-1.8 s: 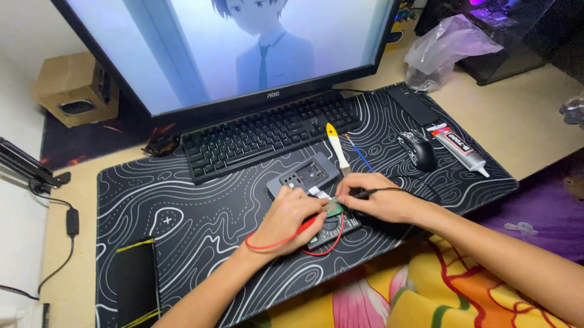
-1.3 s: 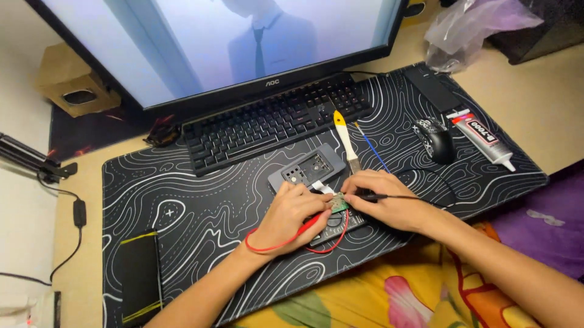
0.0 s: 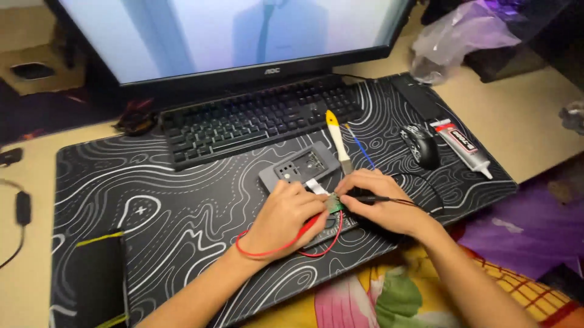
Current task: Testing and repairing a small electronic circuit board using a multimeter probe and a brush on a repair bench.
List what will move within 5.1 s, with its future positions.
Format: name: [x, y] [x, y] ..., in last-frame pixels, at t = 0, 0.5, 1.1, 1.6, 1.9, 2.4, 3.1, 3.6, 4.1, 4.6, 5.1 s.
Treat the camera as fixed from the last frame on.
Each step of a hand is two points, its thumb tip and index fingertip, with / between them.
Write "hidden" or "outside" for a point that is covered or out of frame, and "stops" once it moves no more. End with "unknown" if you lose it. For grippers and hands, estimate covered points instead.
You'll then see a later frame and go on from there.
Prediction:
black multimeter probe: [368, 199] [372, 202] [375, 209] [375, 210] [375, 208] [375, 206] [375, 202] [368, 192] [357, 185] [359, 189] [365, 188]
left hand: [330, 212]/[320, 218] [328, 208]/[323, 211] [329, 214]/[329, 210] [331, 212]/[325, 218] [329, 212]/[324, 215] [330, 208]/[322, 216] [331, 208]/[323, 215] [333, 215]/[325, 218] [334, 215]/[326, 218] [335, 210]/[327, 214] [339, 213]/[333, 218]

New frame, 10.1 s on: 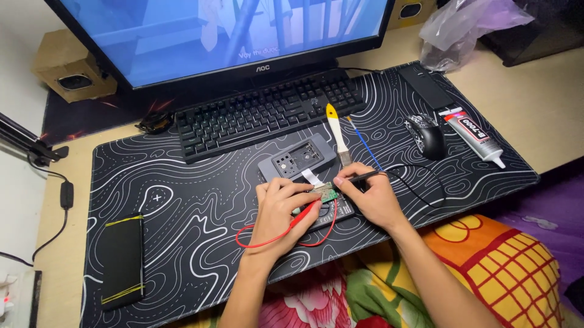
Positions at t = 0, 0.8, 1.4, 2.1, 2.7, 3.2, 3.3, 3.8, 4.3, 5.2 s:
right hand: [335, 184]/[335, 182] [336, 184]/[334, 183] [335, 184]/[334, 183] [334, 185]/[335, 184] [334, 186]/[335, 183] [329, 177]/[331, 166] [329, 174]/[332, 164] [330, 176]/[332, 167] [336, 178]/[344, 191] [335, 176]/[346, 192]

